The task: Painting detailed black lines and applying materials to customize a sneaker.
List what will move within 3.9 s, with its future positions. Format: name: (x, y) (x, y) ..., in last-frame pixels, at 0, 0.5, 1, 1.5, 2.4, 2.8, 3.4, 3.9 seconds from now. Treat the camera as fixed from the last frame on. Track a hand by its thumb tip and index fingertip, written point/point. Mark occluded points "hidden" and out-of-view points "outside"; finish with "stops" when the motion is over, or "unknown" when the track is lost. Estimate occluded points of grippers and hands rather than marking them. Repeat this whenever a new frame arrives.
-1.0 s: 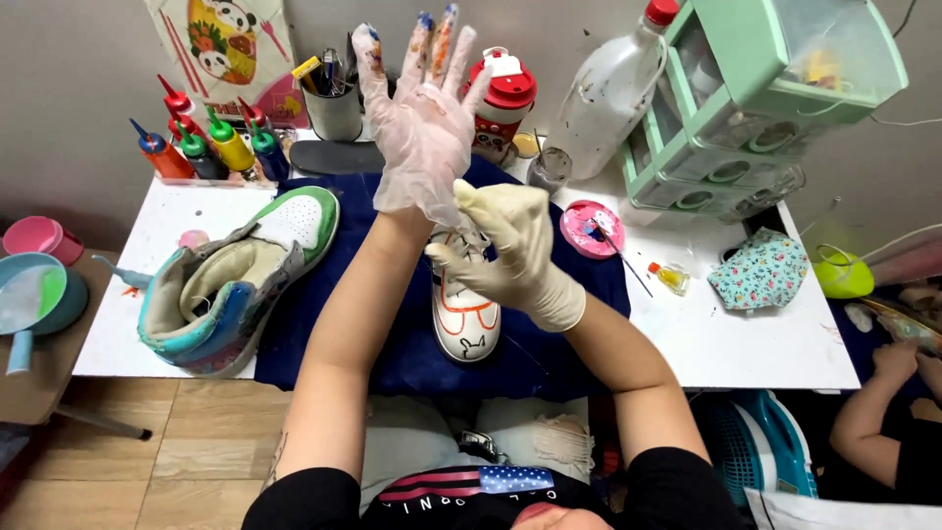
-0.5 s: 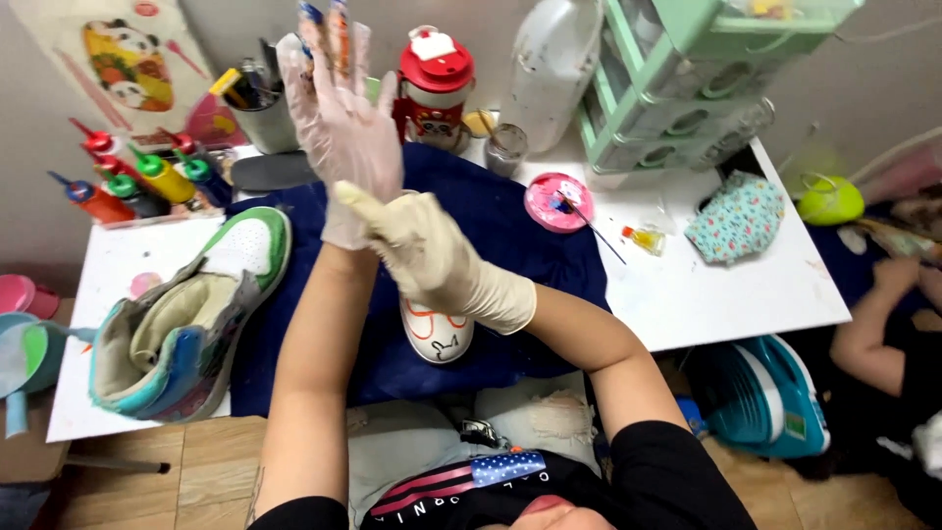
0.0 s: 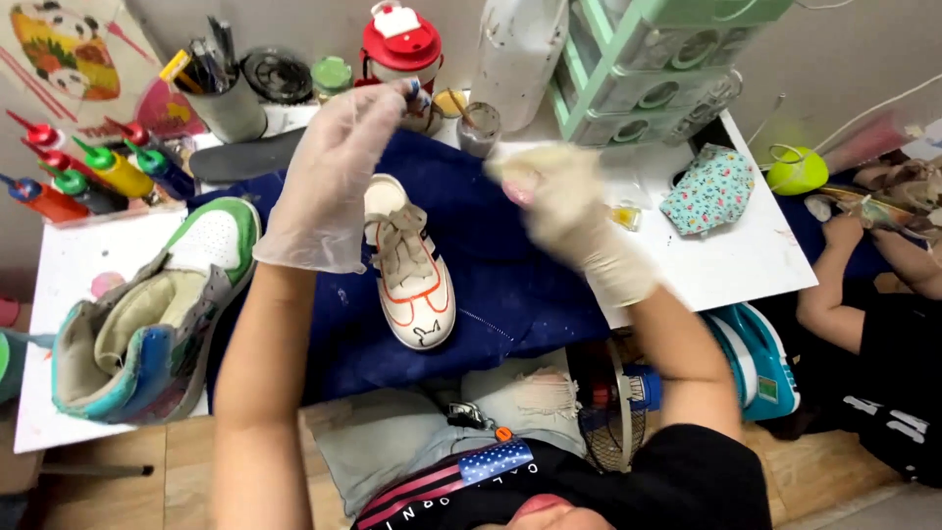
thin blue-handled paintbrush: (571, 207) (573, 202) (614, 195) (595, 195) (595, 187) (591, 183) (590, 198) (506, 299)
left hand: (396, 98)/(418, 95) (418, 172)/(400, 210) (345, 175)/(348, 190) (441, 192)/(422, 158) (318, 145)/(325, 141) (309, 142)/(322, 142) (319, 147)/(336, 157) (331, 152)/(337, 176)
right hand: (517, 186)/(490, 170) (560, 207)/(550, 200) (585, 178)/(591, 180) (579, 182)/(571, 182) (581, 175)/(569, 180) (577, 172)/(564, 177) (579, 185)/(566, 181) (514, 300)/(502, 305)

